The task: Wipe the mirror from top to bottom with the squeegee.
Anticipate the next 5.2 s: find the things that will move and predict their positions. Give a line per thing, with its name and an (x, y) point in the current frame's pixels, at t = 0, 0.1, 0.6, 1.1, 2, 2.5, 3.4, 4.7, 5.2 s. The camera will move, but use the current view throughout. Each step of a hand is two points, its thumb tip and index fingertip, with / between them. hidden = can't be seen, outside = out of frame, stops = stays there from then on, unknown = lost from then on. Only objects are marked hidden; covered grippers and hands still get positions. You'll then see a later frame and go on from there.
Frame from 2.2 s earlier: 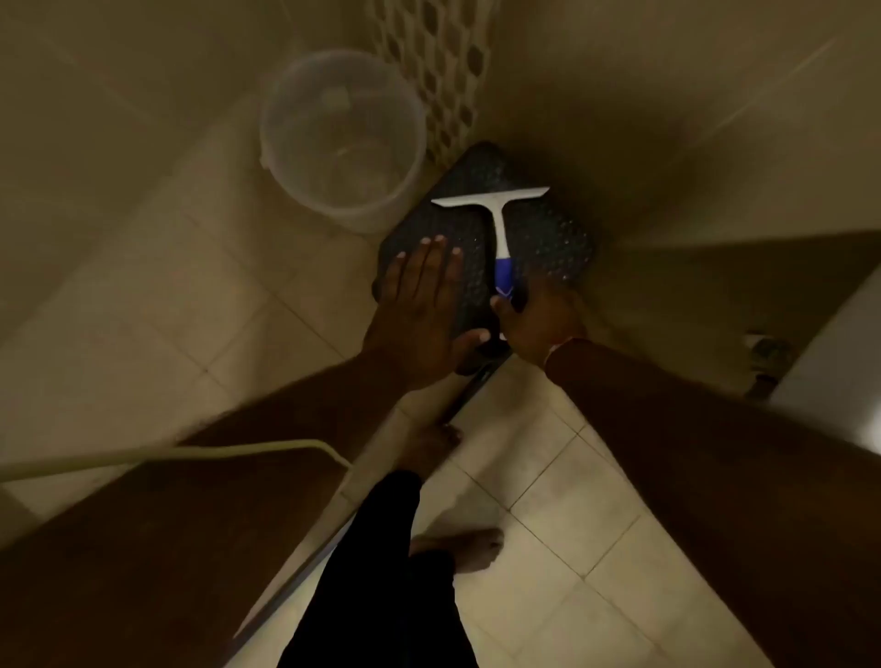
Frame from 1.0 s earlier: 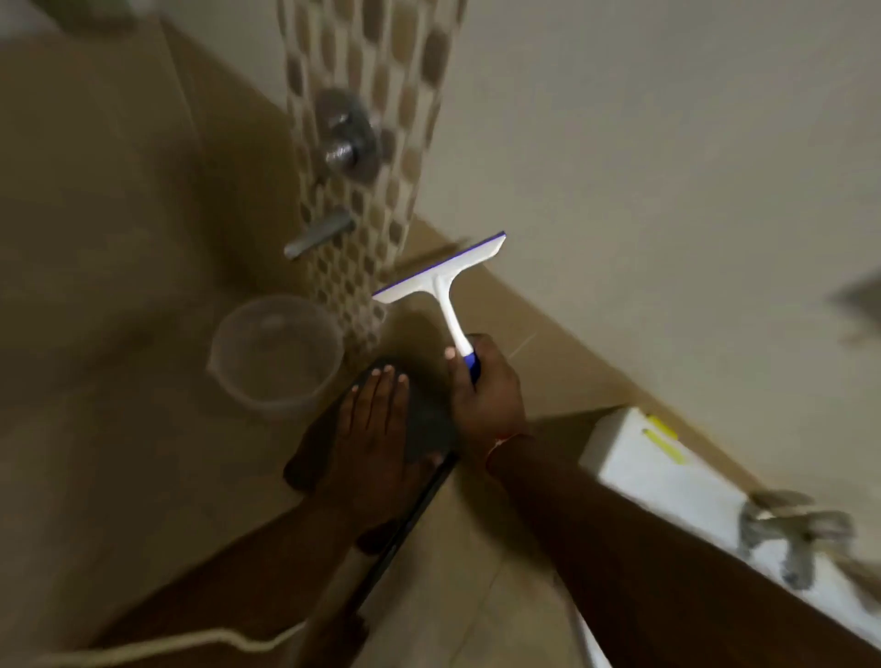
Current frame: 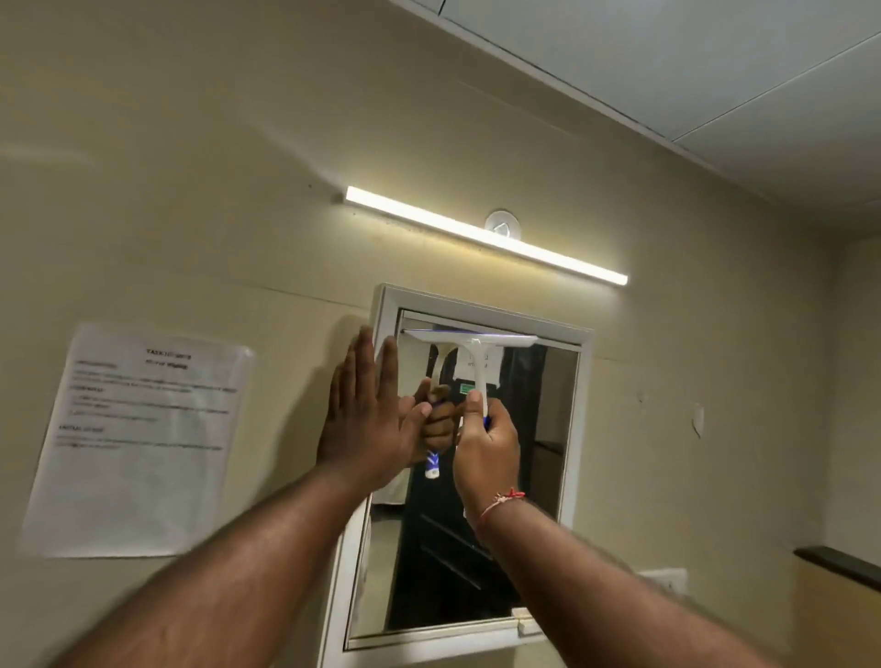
white and blue squeegee: (479, 369) (483, 366) (481, 361) (474, 416) (462, 538) (458, 623) (497, 504) (519, 435) (507, 556)
left hand: (425, 401)/(386, 337) (434, 386)/(392, 322) (439, 380)/(394, 318) (444, 452)/(412, 372) (419, 584)/(394, 495) outside/(386, 580) (434, 540)/(404, 451) (435, 424)/(394, 344) (429, 476)/(382, 402)
right hand: (478, 394)/(458, 402) (483, 387)/(464, 392) (486, 381)/(465, 390) (475, 434)/(451, 449) (462, 562)/(439, 583) (458, 658)/outside (497, 533)/(473, 553) (521, 445)/(502, 466) (511, 577)/(493, 606)

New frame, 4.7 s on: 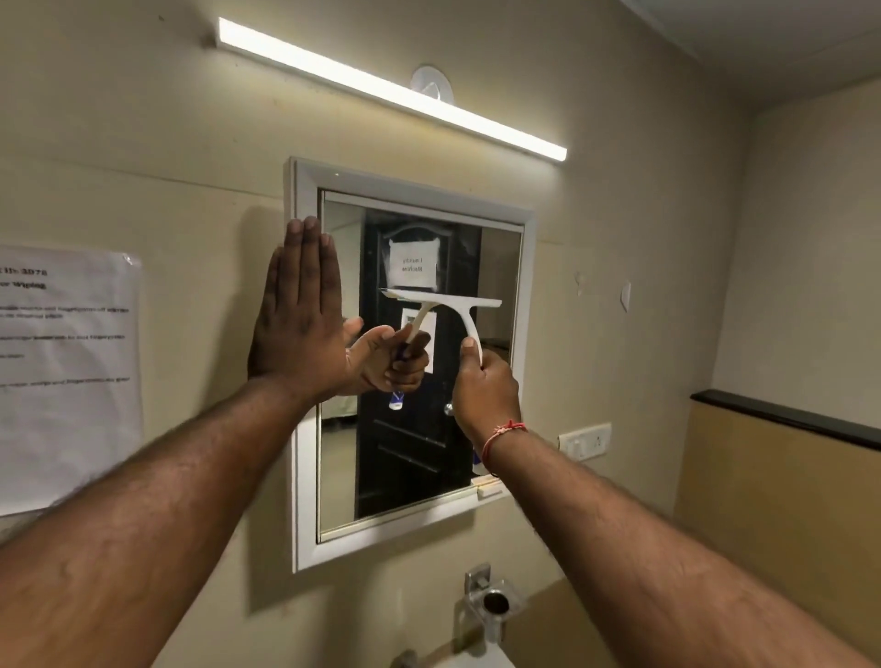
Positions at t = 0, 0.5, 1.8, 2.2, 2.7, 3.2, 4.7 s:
white and blue squeegee: (469, 326) (465, 441) (487, 455) (502, 257) (498, 245) (501, 254) (486, 502)
left hand: (379, 326)/(319, 238) (380, 379)/(315, 308) (369, 454)/(313, 390) (379, 296)/(319, 208) (382, 288)/(318, 197) (384, 286)/(318, 199) (367, 399)/(302, 350)
right hand: (472, 336)/(454, 359) (470, 459)/(455, 486) (492, 471)/(479, 506) (512, 267)/(497, 309) (505, 256)/(492, 294) (505, 261)/(492, 297) (492, 522)/(481, 549)

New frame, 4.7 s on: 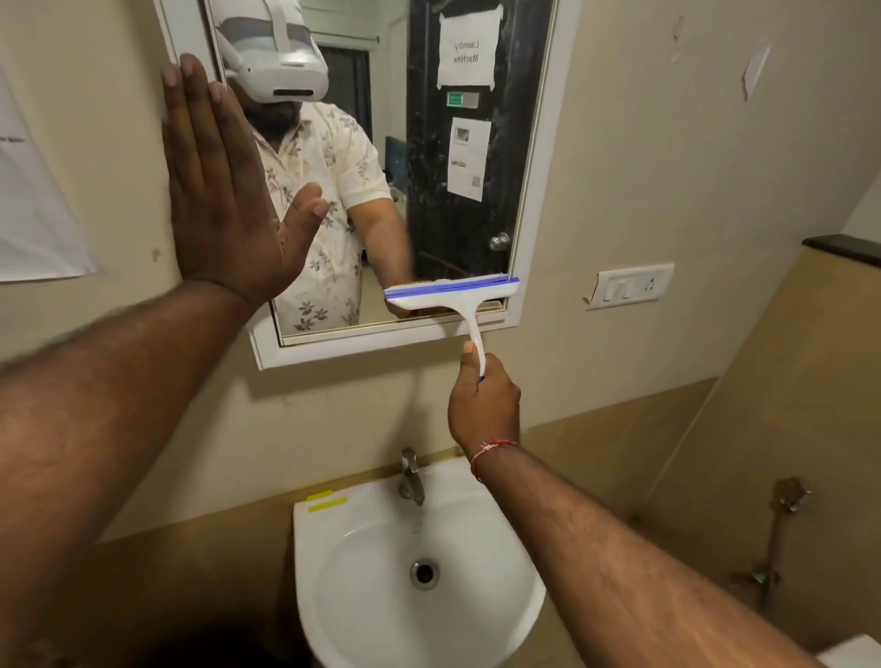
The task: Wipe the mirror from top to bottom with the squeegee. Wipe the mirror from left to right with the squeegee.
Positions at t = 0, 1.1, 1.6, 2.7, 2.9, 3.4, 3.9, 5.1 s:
white and blue squeegee: (472, 324) (477, 371) outside outside outside (546, 3) (570, 17) (279, 118)
left hand: (304, 176)/(190, 88) (338, 308)/(264, 223) outside outside outside outside (272, 35)/outside (250, 119)/(164, 12)
right hand: (474, 344)/(463, 370) (482, 381)/(476, 423) (358, 26)/(355, 49) outside outside outside/(605, 64) (591, 16)/(636, 68) (268, 117)/(335, 142)

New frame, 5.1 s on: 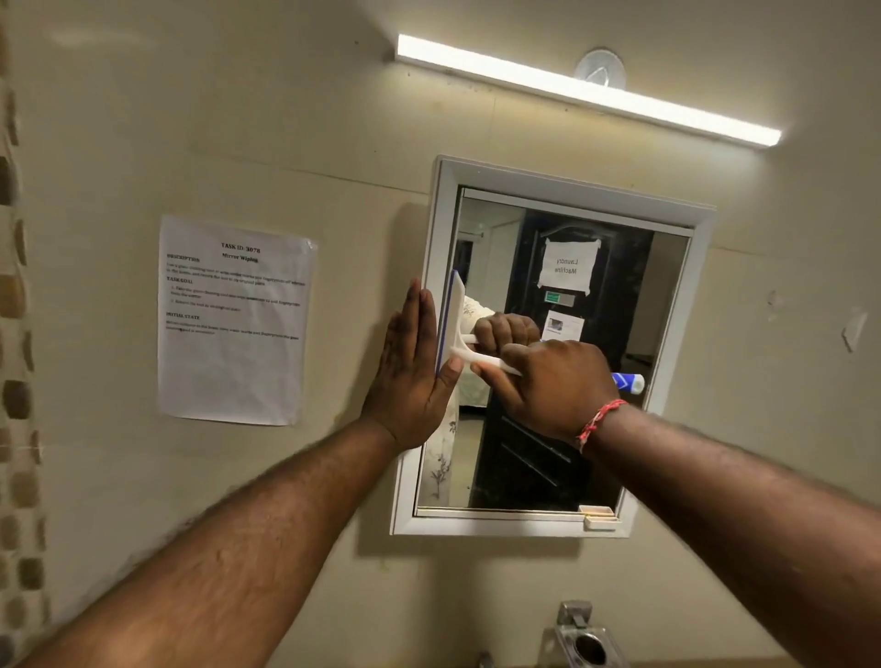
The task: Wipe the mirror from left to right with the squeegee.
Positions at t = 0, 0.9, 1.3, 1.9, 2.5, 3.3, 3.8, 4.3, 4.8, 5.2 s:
white and blue squeegee: (479, 358) (483, 358) (553, 367) (663, 387) (677, 394) (485, 455) (460, 467) (488, 479) (549, 483) (581, 484)
left hand: (457, 355)/(426, 294) (452, 357)/(401, 307) (449, 351)/(392, 300) (456, 352)/(400, 305) (456, 351)/(402, 306) (428, 426)/(403, 374) (405, 429)/(398, 382) stops
right hand: (479, 363)/(508, 372) (480, 361)/(504, 366) (561, 372)/(583, 388) (674, 393)/(713, 421) (692, 401)/(731, 428) (492, 461)/(529, 472) (463, 468)/(502, 487) (495, 482)/(533, 497) (555, 488)/(592, 504) (588, 491)/(623, 507)

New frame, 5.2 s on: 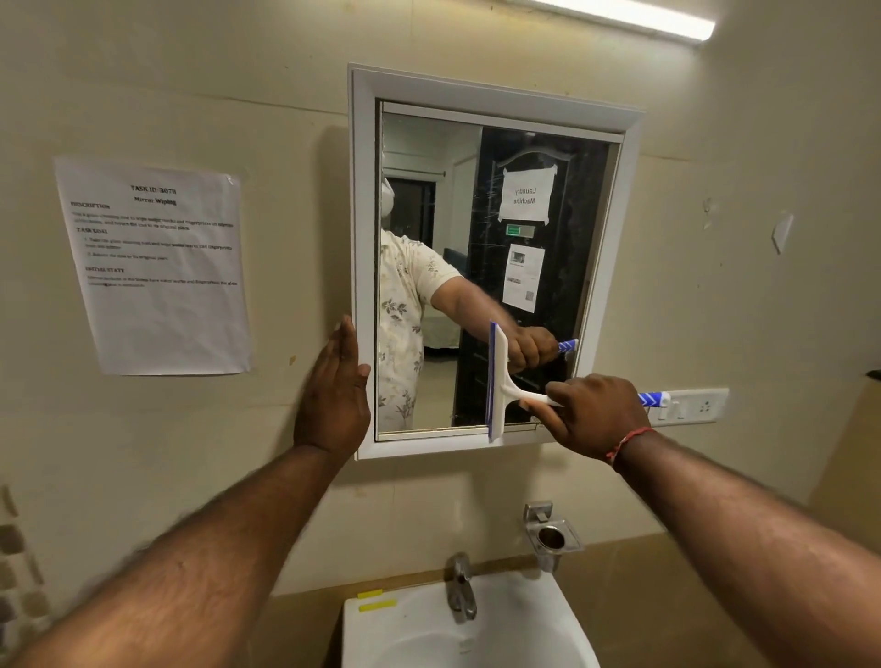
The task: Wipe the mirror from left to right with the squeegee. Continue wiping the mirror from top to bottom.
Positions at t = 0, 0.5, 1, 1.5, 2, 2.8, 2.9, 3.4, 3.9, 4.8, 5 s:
white and blue squeegee: (526, 395) (563, 393) (574, 400) (505, 270) (475, 139) (465, 218) (463, 231) (456, 331) (447, 410) (443, 466) (444, 466)
left hand: (360, 368)/(340, 324) (359, 368)/(339, 323) (362, 370)/(341, 326) (361, 269)/(345, 217) (354, 171)/(329, 97) (364, 227)/(335, 171) (362, 243)/(335, 188) (356, 288)/(337, 252) (353, 342)/(337, 308) (356, 424)/(339, 394) (356, 435)/(343, 406)
right hand: (531, 400)/(565, 411) (569, 396)/(605, 410) (576, 405)/(614, 430) (510, 283)/(489, 321) (473, 142)/(452, 188) (466, 222)/(446, 253) (465, 237)/(443, 269) (457, 340)/(440, 367) (449, 422)/(432, 438) (443, 476)/(428, 501) (443, 479)/(426, 505)

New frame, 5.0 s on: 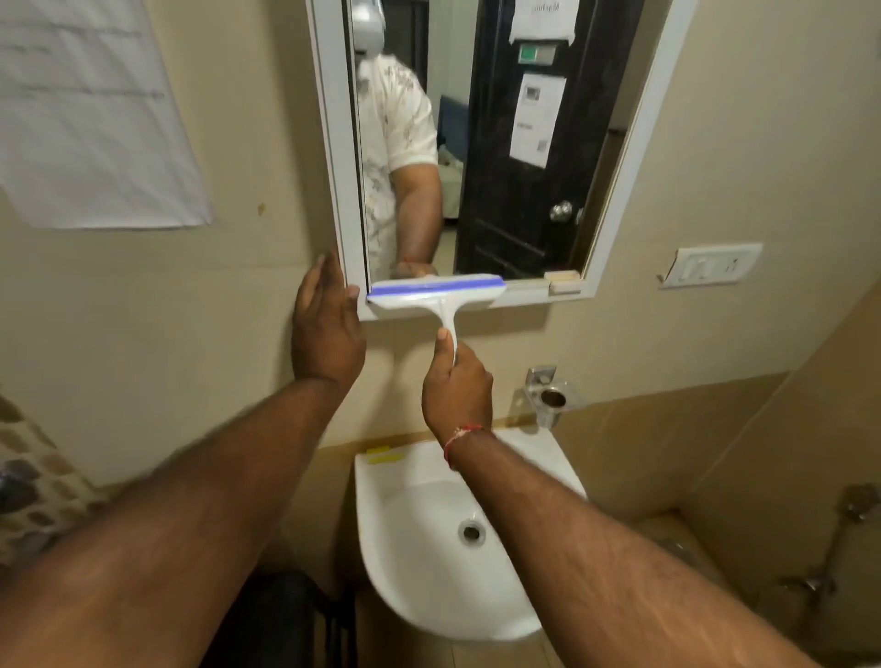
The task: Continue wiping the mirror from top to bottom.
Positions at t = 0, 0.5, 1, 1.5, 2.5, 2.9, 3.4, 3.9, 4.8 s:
white and blue squeegee: (449, 321) (533, 96) outside outside (588, 58) (565, 143) (543, 261) (539, 306) (511, 427)
left hand: (346, 289)/(328, 257) (319, 5)/outside outside outside outside (384, 91)/(311, 3) (392, 201)/(323, 140) (401, 253)/(336, 194) (401, 420)/(368, 365)
right hand: (447, 333)/(430, 361) (535, 103)/(500, 180) outside outside (592, 55)/(557, 123) (568, 144)/(537, 198) (544, 266)/(521, 303) (541, 304)/(522, 337) (515, 425)/(510, 472)

